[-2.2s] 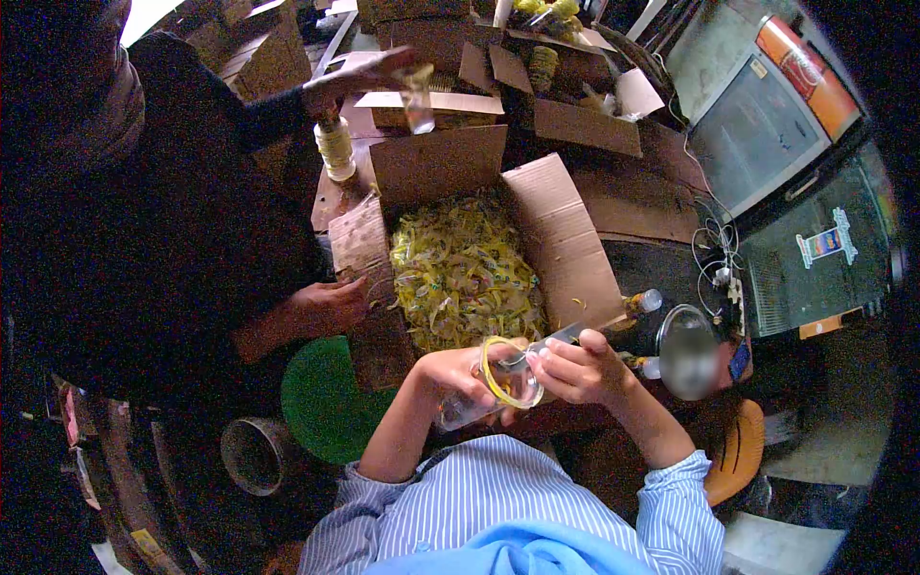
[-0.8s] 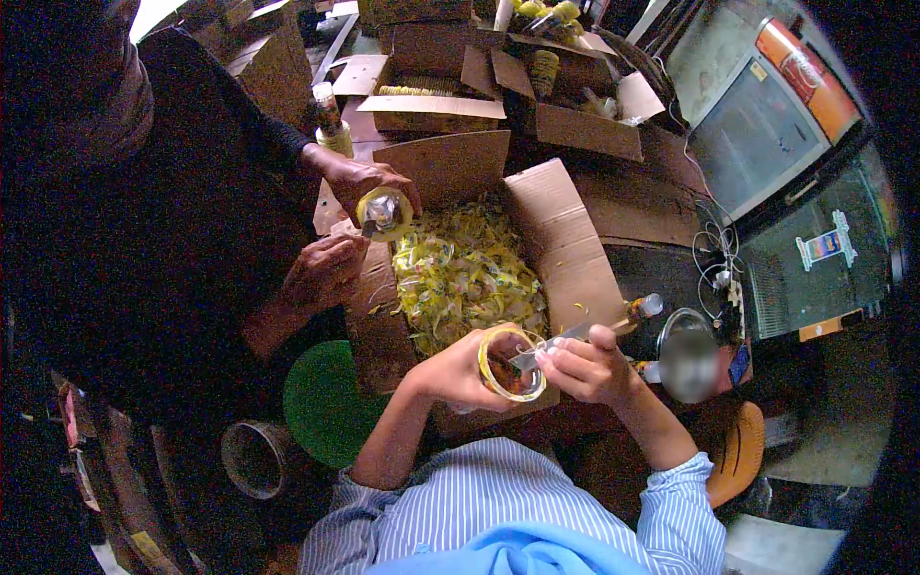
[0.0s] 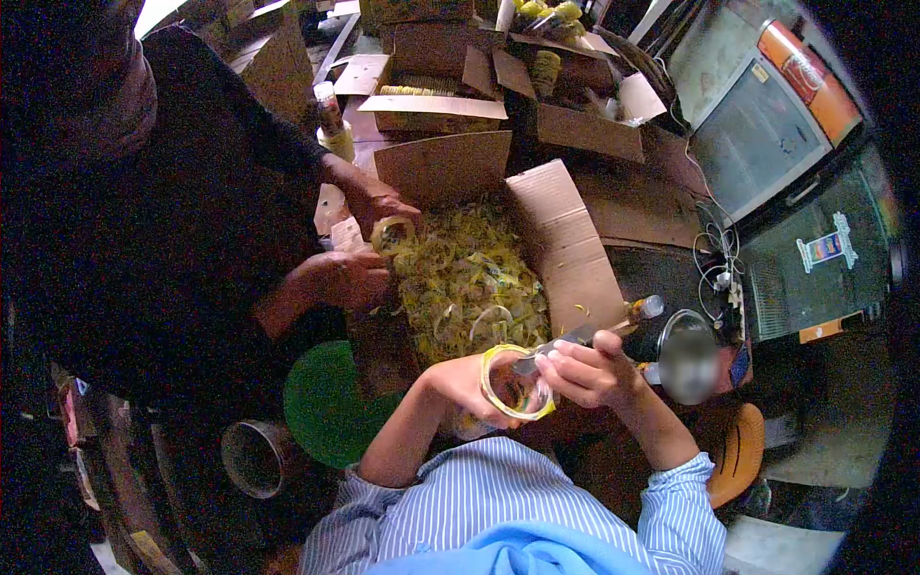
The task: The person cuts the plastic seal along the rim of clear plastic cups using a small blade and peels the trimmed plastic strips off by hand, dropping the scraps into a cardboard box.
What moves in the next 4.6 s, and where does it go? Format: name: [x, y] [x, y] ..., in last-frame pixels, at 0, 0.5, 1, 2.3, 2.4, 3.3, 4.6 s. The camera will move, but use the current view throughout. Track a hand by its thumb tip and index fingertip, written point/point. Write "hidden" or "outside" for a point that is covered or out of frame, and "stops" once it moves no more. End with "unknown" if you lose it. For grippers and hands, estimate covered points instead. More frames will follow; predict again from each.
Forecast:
clear plastic cup with yellow rim: [505, 391] [490, 370] [475, 352] [494, 377] [494, 378] [493, 378] [484, 368]
small metal knife: [561, 345] [557, 300] [544, 328] [551, 370] [550, 369] [550, 369] [538, 364]
left hand: [505, 432]/[539, 392] [493, 416]/[518, 361] [509, 375]/[460, 317] [518, 390]/[475, 347] [516, 393]/[479, 349] [518, 401]/[479, 345] [513, 392]/[483, 343]
right hand: [551, 374]/[544, 371] [547, 305]/[557, 303] [534, 337]/[547, 335] [533, 369]/[541, 367] [533, 369]/[540, 365] [531, 368]/[542, 365] [526, 358]/[536, 359]

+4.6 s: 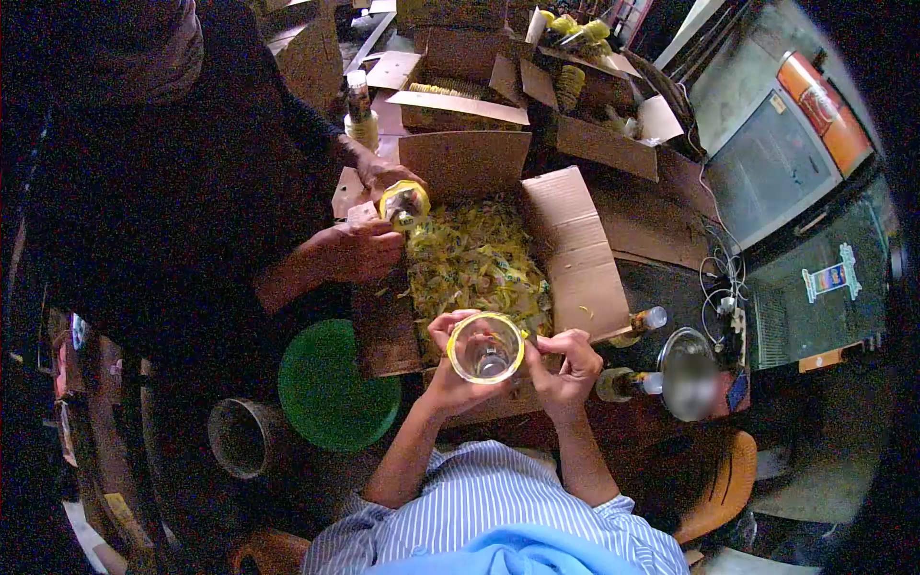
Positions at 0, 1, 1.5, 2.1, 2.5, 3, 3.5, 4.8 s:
left hand: [513, 379]/[487, 325] [504, 364]/[476, 309] [507, 368]/[478, 315] [507, 388]/[481, 319] [510, 387]/[480, 321] [511, 386]/[489, 330] [509, 376]/[486, 313] [503, 388]/[500, 339]

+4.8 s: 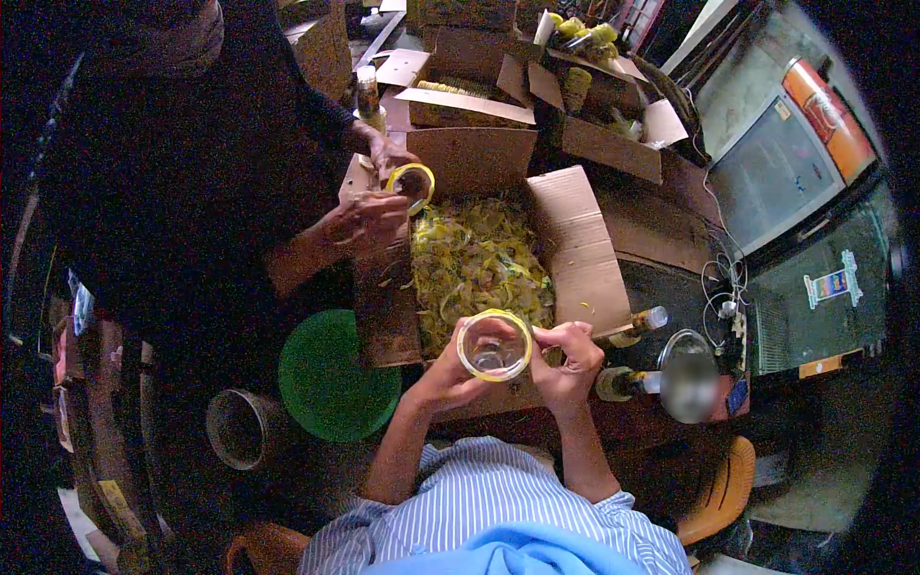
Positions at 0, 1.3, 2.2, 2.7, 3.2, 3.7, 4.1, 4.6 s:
clear plastic cup with yellow rim: [493, 348] [481, 333] [464, 325] [464, 322] [471, 326] [472, 323] [478, 330] [492, 343]
small metal knife: [546, 341] [532, 334] [512, 320] [516, 306] [519, 326] [527, 325] [513, 326] [524, 328]
left hand: [504, 378]/[503, 329] [496, 364]/[476, 306] [471, 356]/[470, 300] [483, 353]/[469, 293] [486, 356]/[478, 301] [485, 353]/[473, 296] [490, 359]/[476, 301] [503, 371]/[496, 315]
right hand: [530, 338]/[536, 334] [518, 335]/[528, 331] [497, 320]/[502, 315] [513, 314]/[522, 315] [509, 322]/[520, 324] [517, 326]/[520, 323] [523, 343]/[515, 330] [526, 345]/[524, 330]

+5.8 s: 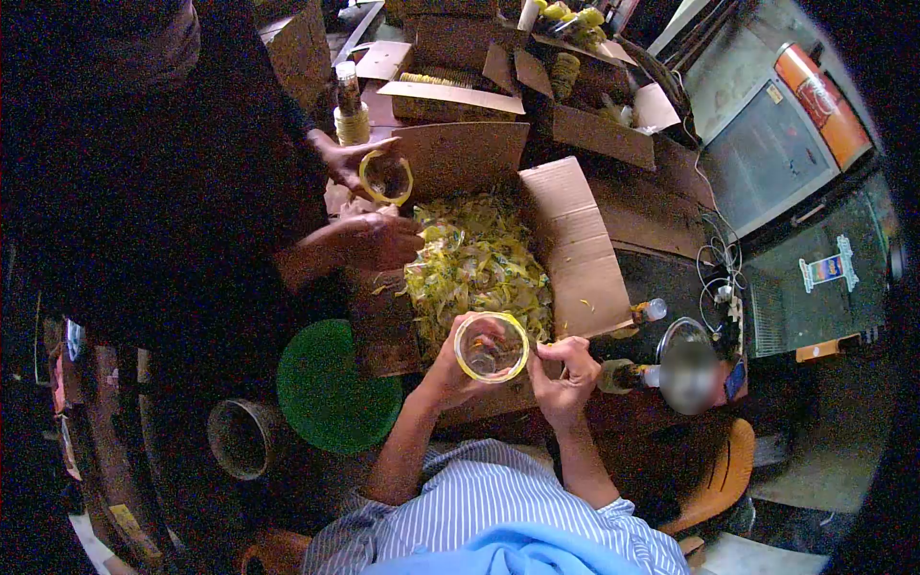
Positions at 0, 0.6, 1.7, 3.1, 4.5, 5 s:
clear plastic cup with yellow rim: [489, 349] [486, 349] [479, 346] [485, 351] [517, 355] [546, 360]
small metal knife: [543, 348] [546, 343] [531, 346] [536, 342] [576, 342] [602, 340]
left hand: [507, 376]/[495, 327] [505, 373]/[490, 325] [496, 375]/[474, 319] [505, 382]/[492, 326] [534, 390]/[521, 319] [562, 390]/[547, 325]
right hand: [530, 350]/[539, 351] [535, 343]/[541, 342] [518, 346]/[528, 349] [527, 342]/[537, 341] [553, 343]/[564, 340] [580, 343]/[593, 341]

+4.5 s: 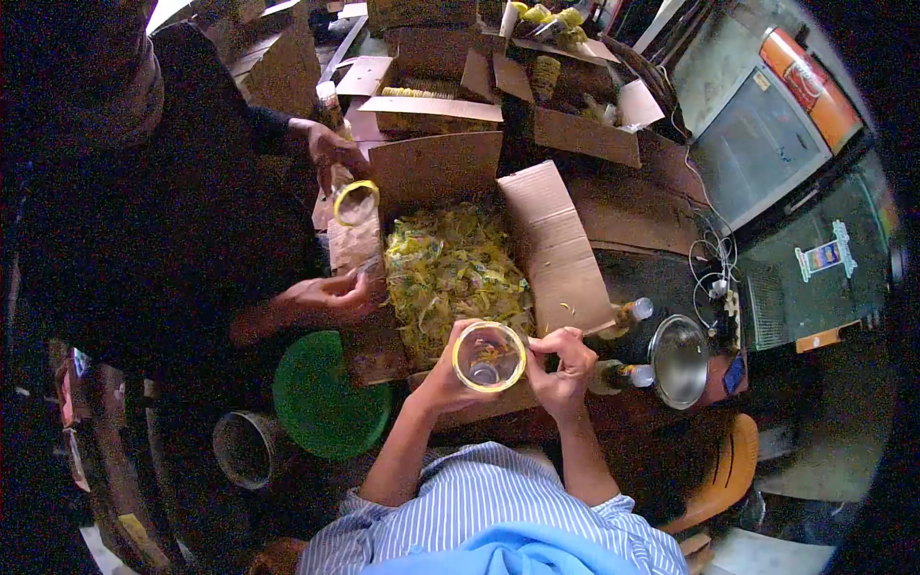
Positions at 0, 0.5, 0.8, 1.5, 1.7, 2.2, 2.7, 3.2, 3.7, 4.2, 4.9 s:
clear plastic cup with yellow rim: [487, 359] [517, 364] [512, 349] [515, 354] [518, 351] [520, 350] [523, 354] [497, 341] [506, 348] stops
small metal knife: [542, 345] [570, 343] [563, 331] [567, 337] [560, 326] [563, 330] [556, 321] [554, 329] [556, 335] [552, 333] [551, 329]
left hand: [507, 393]/[489, 325] [536, 392]/[516, 329] [535, 379]/[513, 321] [540, 382]/[519, 328] [543, 380]/[522, 323] [540, 382]/[522, 322] [547, 385]/[532, 330] [528, 365]/[497, 316] [531, 383]/[490, 310] [527, 371]/[497, 308] [530, 386]/[496, 309]
right hand: [520, 347]/[530, 343] [548, 346]/[559, 344] [561, 337]/[571, 337] [547, 337]/[556, 335] [555, 326]/[566, 325] [556, 339]/[566, 338] [552, 324]/[562, 320] [565, 339]/[570, 341] [541, 340]/[553, 335] [546, 337]/[560, 339] [548, 335]/[557, 330]

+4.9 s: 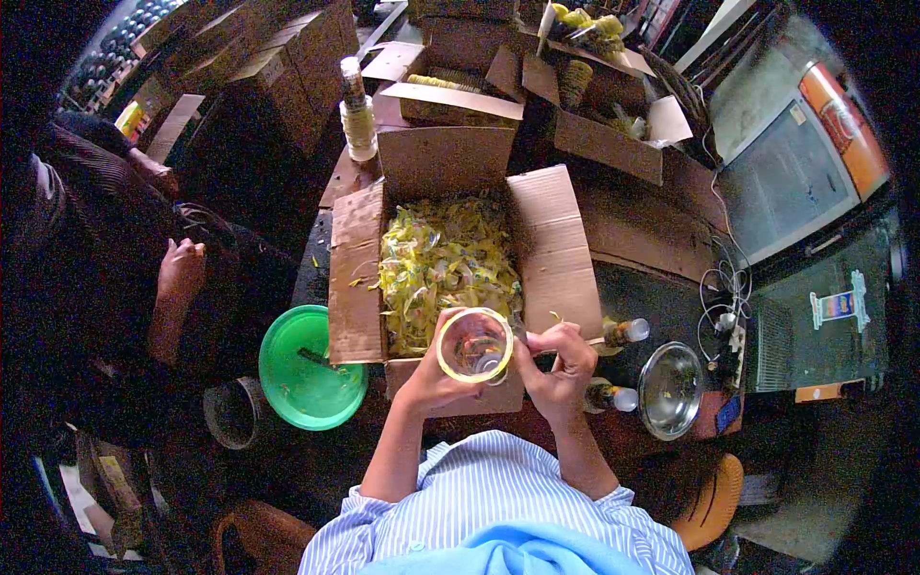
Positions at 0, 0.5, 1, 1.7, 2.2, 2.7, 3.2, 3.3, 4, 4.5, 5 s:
clear plastic cup with yellow rim: [477, 349] [482, 352] [481, 351] [480, 352] [483, 356] [474, 356] [472, 360] [471, 359] [470, 359] [475, 362] [414, 345]
small metal knife: [522, 336] [528, 339] [528, 338] [526, 345] [530, 334] [524, 346] [521, 349] [521, 349] [517, 347] [521, 339] [516, 305]
left hand: [493, 391]/[473, 308] [500, 392]/[486, 317] [503, 388]/[489, 319] [499, 390]/[483, 318] [498, 395]/[486, 331] [488, 398]/[473, 327] [484, 403]/[473, 332] unknown
right hand: [518, 342]/[526, 339] [525, 343]/[534, 342] [524, 343]/[535, 342] [521, 350]/[531, 351] [529, 337]/[536, 335] [523, 352]/[532, 351] [514, 357]/[524, 359] [511, 358]/[523, 358] [509, 356]/[520, 354] [513, 341]/[523, 342] [512, 313]/[523, 303]

